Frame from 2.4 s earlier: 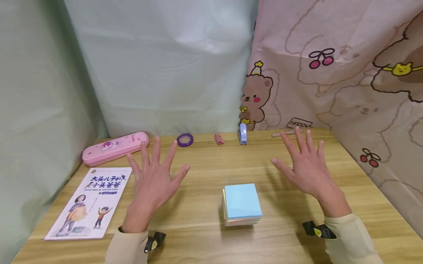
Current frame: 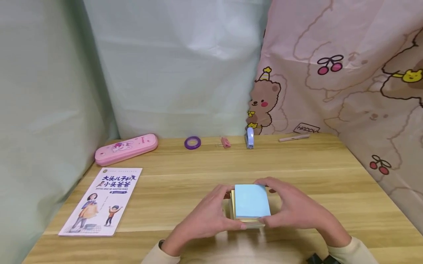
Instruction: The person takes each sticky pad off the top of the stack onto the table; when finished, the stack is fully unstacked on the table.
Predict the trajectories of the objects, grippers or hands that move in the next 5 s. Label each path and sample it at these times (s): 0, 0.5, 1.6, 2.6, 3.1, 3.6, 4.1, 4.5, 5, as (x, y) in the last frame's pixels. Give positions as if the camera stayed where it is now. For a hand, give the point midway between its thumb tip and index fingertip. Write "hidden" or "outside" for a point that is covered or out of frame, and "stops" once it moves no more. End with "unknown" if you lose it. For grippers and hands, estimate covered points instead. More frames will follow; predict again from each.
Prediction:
blue sticky pad: (252, 200) (241, 160) (180, 156) (174, 164) stops
right hand: (250, 202) (240, 162) (176, 156) (173, 165) (172, 162) (199, 143) (243, 176) (246, 202) (246, 205)

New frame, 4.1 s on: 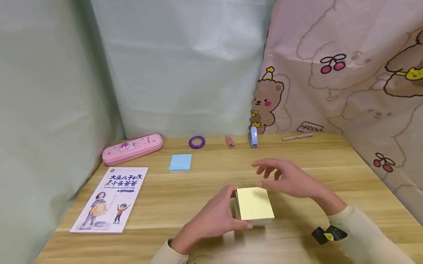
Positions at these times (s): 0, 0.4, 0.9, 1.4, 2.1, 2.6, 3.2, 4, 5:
yellow sticky pad: (255, 204) (255, 204) (254, 203) (255, 203) (255, 184) (242, 159) (227, 152) (212, 160) (210, 162)
right hand: (247, 175) (251, 200) (251, 203) (253, 204) (254, 185) (241, 160) (225, 153) (211, 161) (208, 161)

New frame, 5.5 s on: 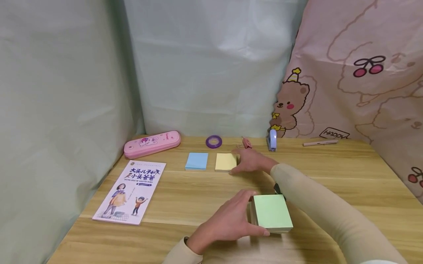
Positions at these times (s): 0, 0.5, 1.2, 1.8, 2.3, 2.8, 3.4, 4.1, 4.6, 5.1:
green sticky pad: (272, 211) (272, 211) (272, 211) (272, 211) (273, 210) (273, 210) (276, 211) (281, 205) (281, 181) (270, 161)
right hand: (224, 162) (228, 157) (254, 149) (274, 188) (274, 211) (272, 212) (274, 213) (280, 206) (280, 183) (269, 162)

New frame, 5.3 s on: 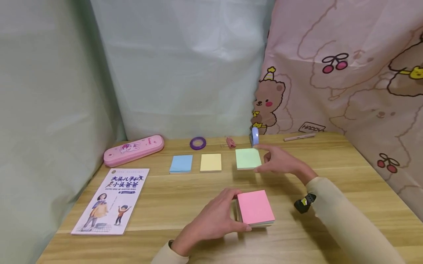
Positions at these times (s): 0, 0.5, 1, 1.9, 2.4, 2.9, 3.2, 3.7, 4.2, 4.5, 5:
green sticky pad: (249, 158) (241, 159) stops
right hand: (247, 158) (240, 159) (237, 160) (236, 161) (236, 161) (239, 158) (247, 157) (257, 181) (256, 202) (256, 206) (255, 210)

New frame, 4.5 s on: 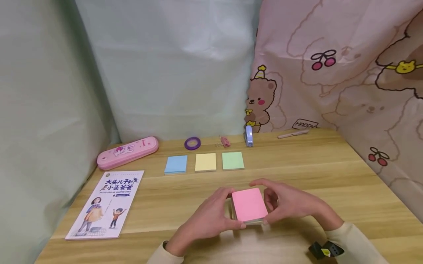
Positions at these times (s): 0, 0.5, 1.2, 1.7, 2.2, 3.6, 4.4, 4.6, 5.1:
pink sticky pad: (249, 205) (249, 205) (250, 204) (254, 200) (267, 171) (257, 157) stops
right hand: (249, 203) (249, 208) (249, 208) (254, 202) (266, 174) (256, 159) (256, 156) (256, 157) (251, 193)

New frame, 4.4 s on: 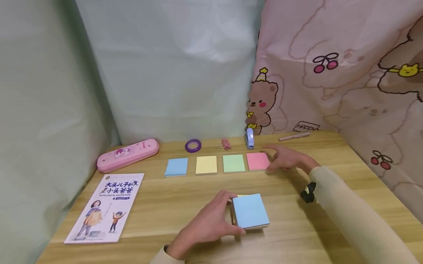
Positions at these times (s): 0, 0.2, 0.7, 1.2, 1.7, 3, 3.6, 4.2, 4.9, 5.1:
blue sticky pad: (251, 210) (251, 210) (251, 210) (252, 210) (253, 211) (261, 199) (270, 178) (265, 183) stops
right hand: (257, 159) (258, 160) (253, 196) (250, 212) (251, 213) (259, 201) (268, 180) (263, 183) stops

